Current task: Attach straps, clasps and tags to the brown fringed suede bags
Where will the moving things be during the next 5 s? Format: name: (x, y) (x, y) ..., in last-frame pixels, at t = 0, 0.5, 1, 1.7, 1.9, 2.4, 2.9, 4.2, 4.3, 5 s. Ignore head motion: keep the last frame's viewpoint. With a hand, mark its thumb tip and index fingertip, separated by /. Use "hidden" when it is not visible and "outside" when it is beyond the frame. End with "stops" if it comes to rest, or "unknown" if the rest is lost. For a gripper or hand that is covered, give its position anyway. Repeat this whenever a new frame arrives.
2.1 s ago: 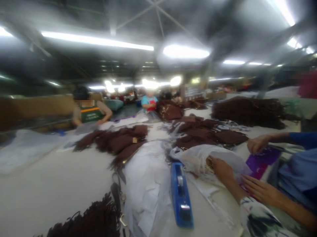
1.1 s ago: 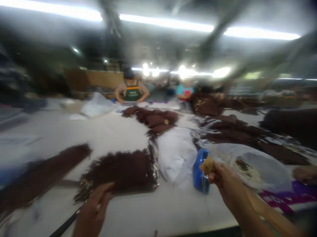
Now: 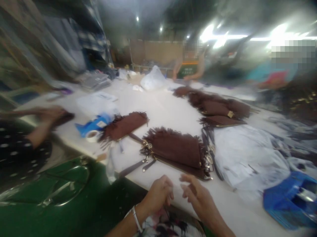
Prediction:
left hand: (170, 191)/(172, 188) (152, 169)/(154, 171) (143, 160)/(146, 157) (144, 166)/(147, 173) (144, 171)/(150, 171) (143, 172)/(147, 170) (141, 165)/(143, 169) (147, 165)/(148, 166) (147, 164)/(149, 167) (137, 163)/(139, 165)
right hand: (185, 187)/(183, 178) (166, 174)/(166, 178) (153, 166)/(152, 168) (149, 162)/(148, 164) (148, 161)/(148, 165) (147, 162)/(147, 165) (147, 165)/(146, 167) (149, 165)/(146, 167) (149, 165)/(146, 167) (151, 167)/(146, 165)

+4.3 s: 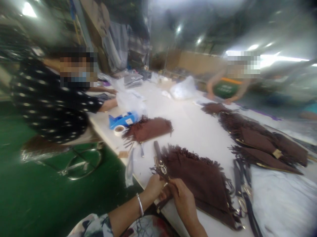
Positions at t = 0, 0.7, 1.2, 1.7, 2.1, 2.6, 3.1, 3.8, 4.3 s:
left hand: (169, 180)/(170, 184) (160, 176)/(161, 179) (164, 177)/(165, 180) (164, 184)/(167, 182) (166, 184)/(167, 186) (165, 183)/(166, 186) (166, 184)/(166, 186) (166, 185)/(165, 187) (165, 187)/(170, 184)
right hand: (174, 185)/(169, 185) (175, 187)/(168, 182) (170, 184)/(167, 185) (171, 183)/(169, 186) (171, 182)/(169, 185) (172, 184)/(169, 183) (173, 184)/(169, 183) (174, 212)/(176, 200) (177, 214)/(175, 206)

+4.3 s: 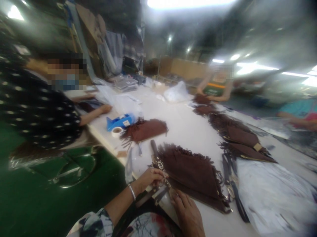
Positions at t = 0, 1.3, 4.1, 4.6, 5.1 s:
brown fringed suede bag: (190, 173) (191, 174) (199, 163) (199, 167) (197, 172)
right hand: (175, 202)/(173, 196) (171, 181)/(168, 181) (213, 199)/(218, 190) (214, 204)/(220, 195) (223, 210)/(223, 198)

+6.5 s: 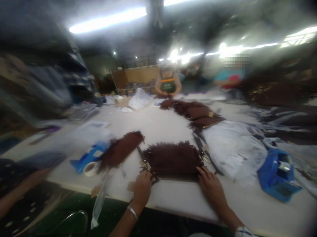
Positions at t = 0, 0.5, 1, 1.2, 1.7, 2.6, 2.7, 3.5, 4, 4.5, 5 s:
brown fringed suede bag: (173, 161) (174, 161) (173, 161) (175, 161) (178, 163) stops
left hand: (151, 179)/(151, 179) (151, 189)/(156, 186) (149, 176)/(152, 176) (152, 178)/(155, 178) (153, 182)/(159, 176) (154, 182)/(161, 178) (157, 183)/(163, 179) (160, 184)/(163, 178) (169, 178)/(169, 176) (172, 173)/(170, 170) (169, 164)/(169, 164)
right hand: (200, 177)/(198, 167) (201, 177)/(198, 167) (208, 176)/(198, 167) (213, 174)/(203, 164) (191, 181)/(181, 174) (169, 190)/(170, 190) (164, 193)/(167, 192) (182, 182)/(183, 184) (179, 175)/(179, 172) (180, 167)/(181, 168) (179, 169)/(180, 165)

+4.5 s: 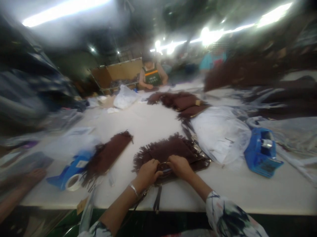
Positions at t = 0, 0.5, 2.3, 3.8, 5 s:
left hand: (160, 170)/(159, 168) (158, 162)/(158, 162) unknown
right hand: (169, 163)/(171, 163) (169, 164)/(169, 161) outside outside (289, 150)/(290, 151)

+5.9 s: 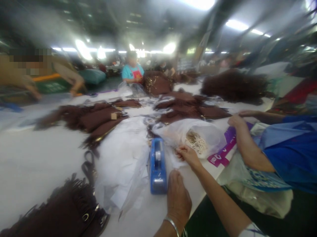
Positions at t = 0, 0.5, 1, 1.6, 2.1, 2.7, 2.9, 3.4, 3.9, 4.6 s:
brown fringed suede bag: (60, 213) (60, 213) (60, 213) (60, 213) (60, 213) (64, 224) (72, 220) (80, 214) (78, 216) (78, 217)
left hand: (181, 188)/(186, 175) (181, 184)/(186, 177) (178, 185)/(184, 175) outside outside unknown
right hand: (177, 149)/(178, 151) (187, 140)/(189, 142) (235, 148)/(234, 149) (232, 205)/(228, 201) outside outside outside outside outside outside

